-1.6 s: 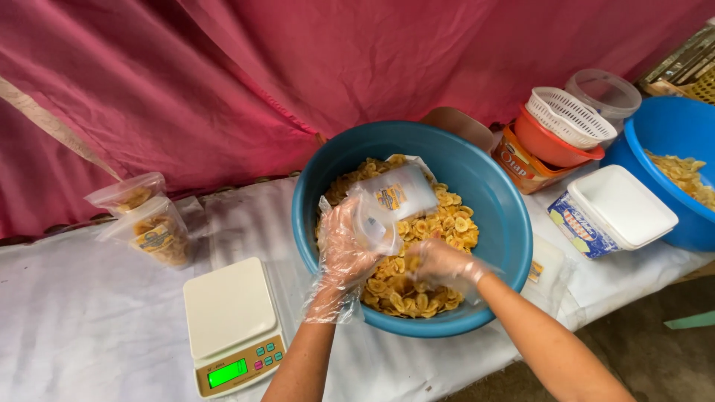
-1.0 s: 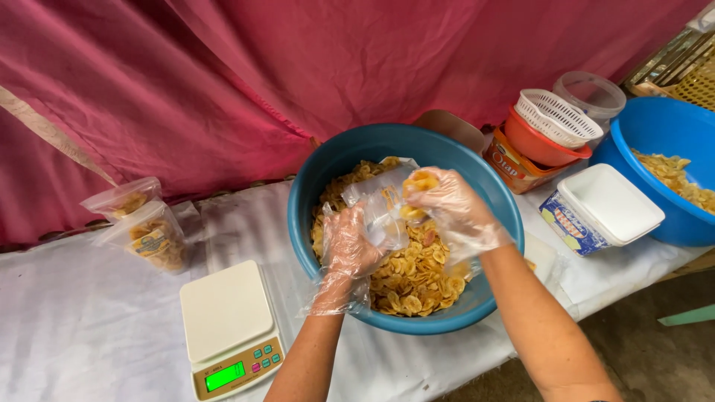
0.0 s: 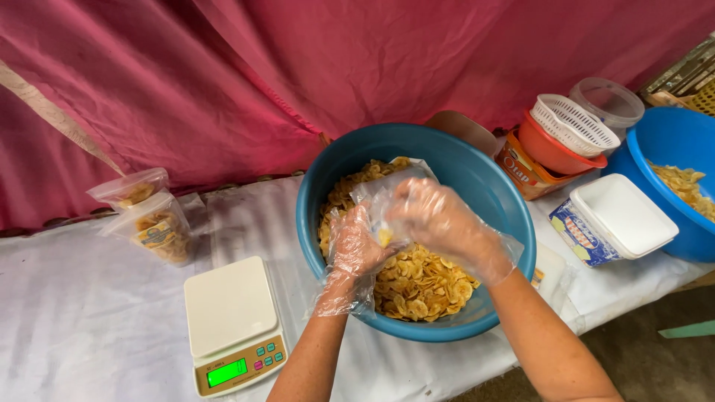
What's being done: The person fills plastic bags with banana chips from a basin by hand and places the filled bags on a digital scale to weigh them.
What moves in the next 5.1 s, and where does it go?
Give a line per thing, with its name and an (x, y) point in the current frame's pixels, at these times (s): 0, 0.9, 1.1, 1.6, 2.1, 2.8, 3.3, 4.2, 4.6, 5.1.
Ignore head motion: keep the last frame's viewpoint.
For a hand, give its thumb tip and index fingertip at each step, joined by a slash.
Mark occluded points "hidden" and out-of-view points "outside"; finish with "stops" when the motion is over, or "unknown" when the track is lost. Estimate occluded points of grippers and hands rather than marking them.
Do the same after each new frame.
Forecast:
clear plastic zip bag: (385, 223) (382, 223) (369, 220) (361, 218) (356, 219) (345, 213) (361, 243) (400, 238) (401, 237) (387, 230)
teal basin of banana chips: (416, 232) (416, 232) (416, 232) (416, 232) (416, 232) (414, 231) (411, 254) stops
left hand: (407, 247)/(372, 200) (412, 248)/(366, 191) (397, 234)/(361, 192) (386, 225)/(353, 191) (380, 229)/(351, 195) (369, 223)/(338, 198) (393, 264)/(353, 213) (417, 266)/(385, 223) (420, 268)/(385, 220) (406, 243)/(375, 206)
right hand: (399, 226)/(387, 217) (389, 212)/(390, 205) (389, 207)/(387, 206) (429, 232)/(450, 237) (453, 245)/(472, 246) (456, 306)/(459, 300) (445, 308)/(435, 292) (417, 228)/(414, 219) (413, 227)/(400, 210) (422, 272)/(422, 274)

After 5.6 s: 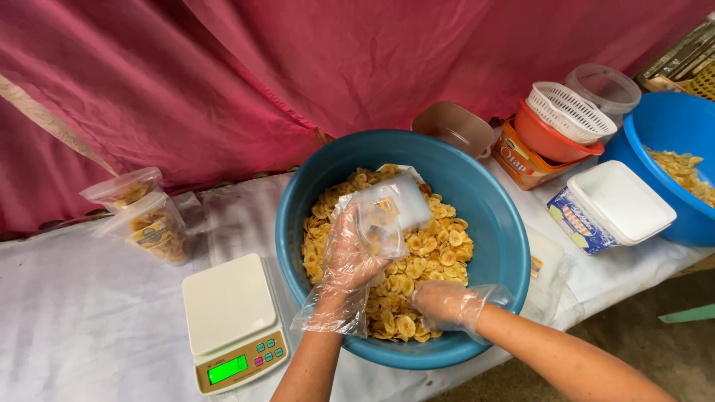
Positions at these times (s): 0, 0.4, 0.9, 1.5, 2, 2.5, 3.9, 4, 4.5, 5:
left hand: (398, 243)/(363, 200) (400, 251)/(360, 198) (398, 248)/(364, 202) (405, 254)/(363, 201) (403, 244)/(353, 201) (396, 246)/(358, 199) (404, 252)/(364, 200) (406, 253)/(368, 202) (401, 243)/(348, 196) (399, 246)/(356, 198)
right hand: (429, 322)/(416, 307) (429, 308)/(412, 299) (411, 216)/(402, 209) (389, 222)/(380, 202) (413, 266)/(431, 261) (377, 314)/(373, 286) (389, 224)/(394, 212) (383, 220)/(390, 208) (403, 283)/(408, 275) (399, 334)/(399, 311)

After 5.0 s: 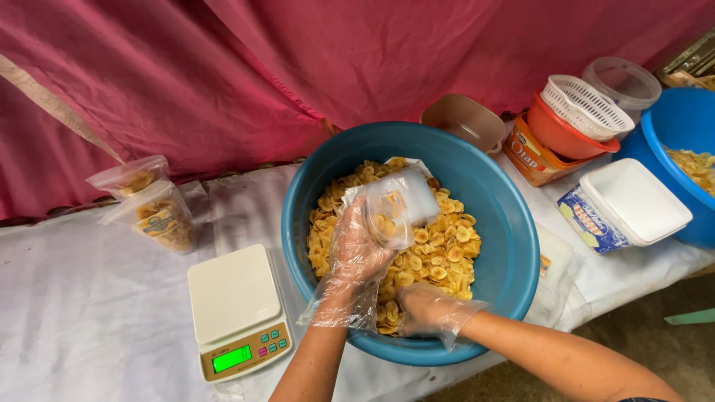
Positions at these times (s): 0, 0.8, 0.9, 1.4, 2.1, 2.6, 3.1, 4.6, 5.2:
clear plastic zip bag: (388, 220) (391, 222) (391, 222) (397, 223) (391, 223) (388, 230) (400, 224) (413, 188) (405, 194)
handful of banana chips: hidden (439, 250) (443, 223) (411, 208) (390, 217) hidden hidden hidden hidden
left hand: (408, 241)/(365, 190) (411, 243)/(370, 191) (412, 246)/(373, 195) (410, 254)/(372, 197) (412, 247)/(372, 194) (407, 255)/(401, 195) (391, 268)/(411, 223) (375, 225)/(372, 222) (366, 221)/(365, 220)
right hand: (404, 329)/(405, 305) (435, 243)/(425, 239) (445, 213)/(434, 209) (408, 208)/(404, 195) (402, 224)/(389, 222) (416, 239)/(407, 224) (422, 196)/(423, 192) (450, 151)/(450, 154) (438, 156)/(434, 163)

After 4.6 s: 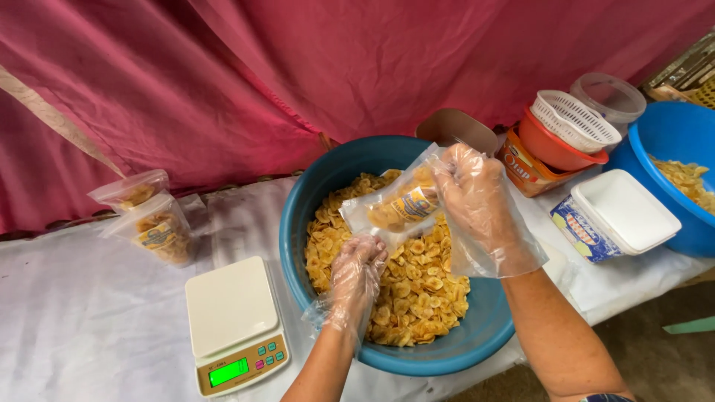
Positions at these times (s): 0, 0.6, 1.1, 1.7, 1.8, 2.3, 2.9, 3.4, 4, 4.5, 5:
clear plastic zip bag: (404, 203) (397, 209) (416, 202) (400, 208) (395, 205) (384, 222) (327, 257) (333, 238) (326, 242) (327, 235) (347, 241)
left hand: (370, 240)/(367, 237) (361, 237)/(360, 235) (380, 253)/(383, 253) (346, 239)/(363, 226) (332, 235)/(363, 220) (308, 246)/(300, 214) (345, 312)/(355, 224) (352, 272)/(339, 207) (353, 267)/(318, 204) (356, 255)/(323, 205) (375, 261)/(341, 207)
right hand: (438, 168)/(438, 171) (426, 173)/(423, 179) (449, 154)/(446, 159) (430, 171)/(426, 162) (426, 186)/(423, 177) (411, 211)/(407, 206) (325, 272)/(322, 263) (340, 248)/(335, 229) (353, 326)/(342, 279) (370, 319)/(357, 288) (393, 284)/(385, 273)

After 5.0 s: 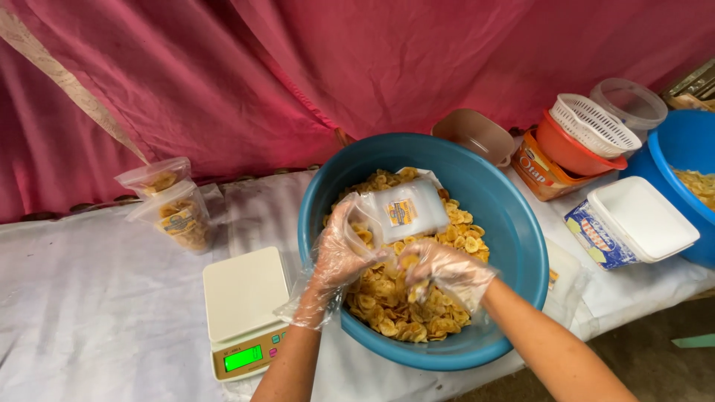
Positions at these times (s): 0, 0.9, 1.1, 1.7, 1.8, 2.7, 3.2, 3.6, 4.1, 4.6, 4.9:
clear plastic zip bag: (363, 234) (407, 238) (404, 238) (394, 233) (392, 236) (348, 217) (227, 263) (231, 271) stops
left hand: (391, 255)/(359, 200) (416, 262)/(390, 210) (416, 265)/(388, 209) (409, 261)/(384, 209) (409, 264)/(391, 210) (324, 223)/(324, 215) (199, 270)/(199, 267) (210, 283)/(207, 279) (217, 291)/(200, 262) (213, 288)/(201, 265) (209, 289)/(195, 266)
right hand: (406, 280)/(398, 268) (415, 222)/(419, 215) (413, 220)/(415, 211) (419, 226)/(406, 213) (419, 237)/(408, 225) (379, 209)/(378, 207) (242, 252)/(238, 247) (239, 264)/(216, 251) (256, 256)/(227, 209) (333, 232)/(329, 226) (328, 274)/(317, 247)

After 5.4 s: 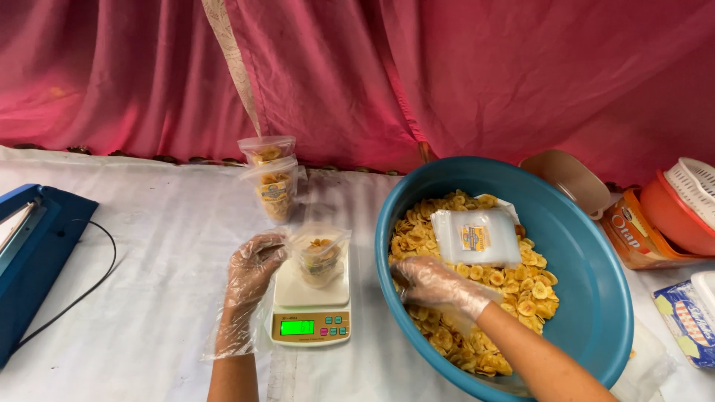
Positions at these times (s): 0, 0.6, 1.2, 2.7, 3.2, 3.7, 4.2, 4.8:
handful of banana chips: hidden (422, 272) (338, 216) hidden hidden hidden hidden hidden
left hand: (286, 253)/(283, 239) (281, 252)/(277, 231) (323, 275)/(300, 197) (277, 229)/(271, 208) (246, 228)/(243, 219) (278, 252)/(266, 217) (318, 261)/(311, 193) (315, 256)/(310, 203)
right hand: (399, 298)/(392, 281) (429, 267)/(421, 259) (344, 215)/(335, 202) (405, 233)/(405, 233) (423, 315)/(411, 301) (420, 246)/(416, 245) (313, 229)/(302, 223) (335, 214)/(330, 204)

